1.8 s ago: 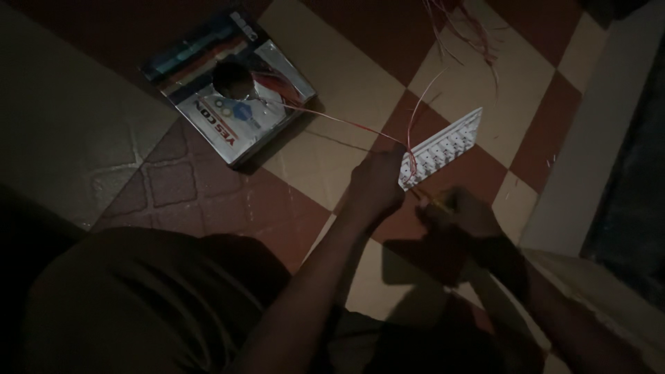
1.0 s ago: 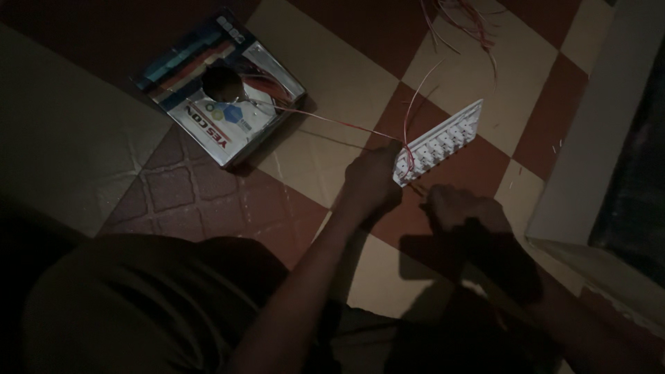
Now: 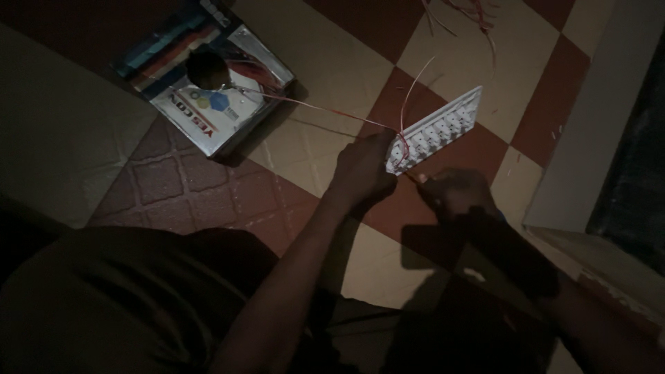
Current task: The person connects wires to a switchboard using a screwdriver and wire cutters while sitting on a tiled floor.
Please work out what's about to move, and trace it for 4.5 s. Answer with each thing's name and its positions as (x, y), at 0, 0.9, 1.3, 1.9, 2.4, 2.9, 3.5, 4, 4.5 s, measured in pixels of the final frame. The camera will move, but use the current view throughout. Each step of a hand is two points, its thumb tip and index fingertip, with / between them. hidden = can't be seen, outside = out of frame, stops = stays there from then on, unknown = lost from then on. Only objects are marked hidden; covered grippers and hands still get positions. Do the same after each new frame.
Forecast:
white switchboard: (431, 132) (428, 130) (435, 138) (415, 136) (428, 142) (419, 149) stops
yellow screwdriver: (421, 184) (412, 177) (415, 179) (425, 182) (468, 222) stops
blue-handled wire cutters: (500, 216) (500, 216) (500, 216) (500, 216) (500, 216) (500, 216) (496, 206) (511, 121) (433, 104)
long red wire: (341, 113) (337, 109) (338, 113) (322, 111) (341, 115) (335, 140) (332, 118) (425, 57) (426, 35)
left hand: (389, 174)/(393, 145) (388, 181)/(387, 141) (393, 180)/(396, 143) (391, 184)/(378, 147) (391, 116)/(394, 125) (280, 69)/(292, 65) (295, 54)/(292, 35) (404, 109)/(422, 41) (401, 98)/(427, 28)
right hand: (418, 177)/(433, 198) (423, 204)/(427, 172) (417, 198)/(421, 168) (415, 195)/(420, 172) (410, 168)/(418, 155) (424, 174)/(428, 168) (487, 199)/(482, 198) (491, 126)/(490, 105) (432, 117)/(415, 74)

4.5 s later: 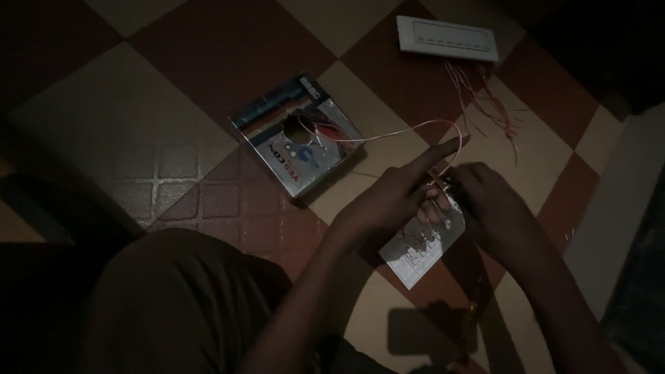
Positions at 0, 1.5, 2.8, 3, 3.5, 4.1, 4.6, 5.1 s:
blue-handled wire cutters: (457, 193) (486, 261) (456, 251) (449, 247) (452, 251) (522, 277) (528, 292) (528, 292)
long red wire: (456, 145) (384, 219) (377, 216) (378, 215) (383, 213) (378, 216) (390, 198) (384, 203)
left hand: (433, 185)/(457, 141) (434, 252)/(448, 239) (454, 241)/(460, 232) (466, 240)/(455, 233) (469, 253)/(454, 244) (461, 217)/(453, 216) (456, 242)/(470, 233) (454, 242)/(464, 233)
right hand: (456, 203)/(446, 169) (488, 246)/(470, 244) (459, 253)/(462, 245) (455, 254)/(460, 247) (464, 265)/(464, 242) (513, 264)/(538, 253) (474, 237)/(449, 240) (471, 245)/(450, 249)

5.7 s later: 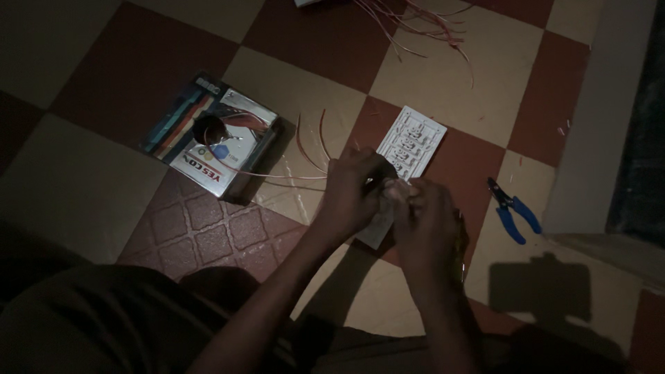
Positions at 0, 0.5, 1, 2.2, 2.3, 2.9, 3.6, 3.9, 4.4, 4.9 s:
yellow screwdriver: (460, 247) (460, 247) hidden hidden hidden hidden (449, 248) (456, 221) (454, 221) (461, 219)
long red wire: (303, 178) (300, 180) (316, 187) (317, 195) (319, 203) (309, 203) (313, 178) (318, 174) (318, 171) (318, 167)
left hand: (384, 184)/(388, 178) (381, 186)/(391, 174) (405, 205)/(403, 190) (417, 208)/(414, 199) (420, 208)/(420, 202) (383, 187)/(382, 180) (393, 174)/(391, 170) (395, 177)/(394, 170) (397, 166)/(394, 168) (401, 163)/(396, 156)
right hand: (398, 195)/(412, 189) (404, 194)/(408, 195) (398, 196)/(403, 187) (440, 206)/(437, 205) (442, 205)/(440, 206) (417, 205)/(422, 202) (465, 199)/(477, 191) (478, 199)/(496, 188) (477, 204)/(497, 194) (483, 201)/(503, 192)

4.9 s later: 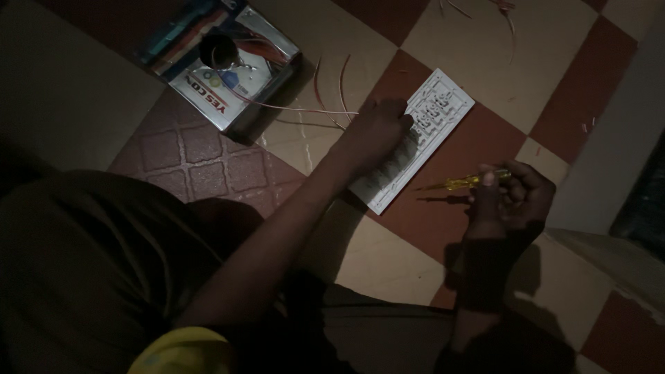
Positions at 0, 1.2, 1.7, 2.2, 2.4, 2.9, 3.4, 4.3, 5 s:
yellow screwdriver: (469, 181) (463, 180) (460, 177) (461, 178) (461, 175) (459, 169) (437, 149) (429, 150) (432, 153)
long red wire: (319, 111) (319, 109) (320, 108) (320, 109) (320, 108) (316, 117) (313, 124) (314, 127) (318, 134)
left hand: (409, 121)/(405, 113) (412, 127)/(408, 116) (412, 128)/(407, 116) (410, 130)/(404, 123) (408, 133)/(405, 123) (404, 141)/(397, 135) (404, 135)/(398, 143) (405, 138)/(397, 143) (413, 152)/(410, 151)
right hand: (490, 171)/(511, 165) (482, 169)/(505, 161) (479, 168)/(501, 161) (479, 168)/(502, 161) (479, 167)/(502, 161) (478, 161)/(506, 154) (454, 149)/(476, 139) (440, 150)/(452, 138) (458, 144)/(462, 133)

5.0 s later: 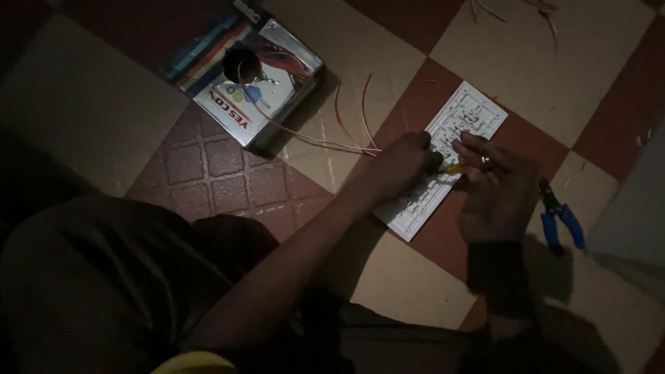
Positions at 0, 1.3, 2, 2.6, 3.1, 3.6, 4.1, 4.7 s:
yellow screwdriver: (457, 167) (453, 163) (423, 157) (416, 156) (418, 155) (419, 154) hidden hidden
long red wire: (338, 144) (336, 143) (336, 143) (329, 141) stops
left hand: (436, 164)/(432, 162) (428, 163)/(429, 161) (423, 160)/(424, 157) (418, 158)/(421, 154) (419, 150)/(417, 149) stops
right hand: (486, 159)/(489, 147) (453, 158)/(459, 139) (431, 163)/(440, 151) (434, 168)/(440, 145) (438, 173)/(430, 141) (428, 164)/(435, 147) (432, 151)/(435, 132) (428, 159)/(424, 136)

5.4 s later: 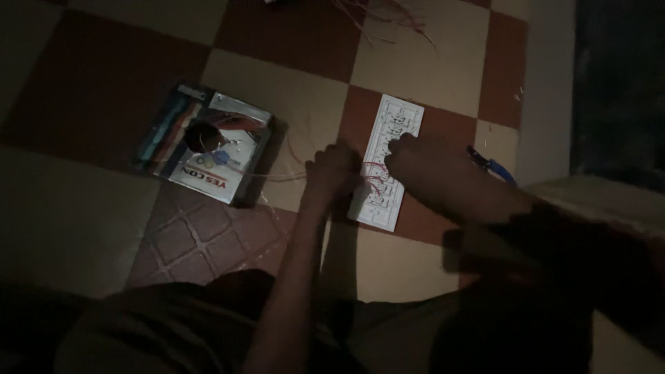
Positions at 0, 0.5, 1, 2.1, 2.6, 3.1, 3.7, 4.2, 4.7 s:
white switchboard: (388, 162) (388, 157) (389, 153) (398, 154) (381, 154) (407, 162) stops
yellow screwdriver: hidden (405, 178) (416, 198) (399, 193) (430, 192) (466, 197) stops
blue-handled wire cutters: (490, 167) (490, 167) (490, 167) (490, 167) (490, 167) (490, 167) (490, 167) (476, 176) (451, 186)
long red wire: (294, 177) (301, 182) (296, 181) (296, 175) (289, 190) (296, 190) (324, 166) (325, 190) (344, 150)
left hand: (363, 177)/(355, 160) (387, 197)/(369, 162) (382, 197)/(373, 157) (387, 171)/(378, 148) (395, 189)/(365, 150) (372, 195)/(370, 186) (282, 169)/(289, 164) (288, 214)/(299, 198) (324, 144)/(336, 158)
right hand: (405, 169)/(404, 160) (412, 189)/(419, 169) (404, 189)/(422, 187) (405, 198)/(409, 192) (422, 194)/(432, 187) (394, 199)/(391, 180) (428, 171)/(435, 156) (467, 173)/(479, 167) (427, 196)/(416, 187)

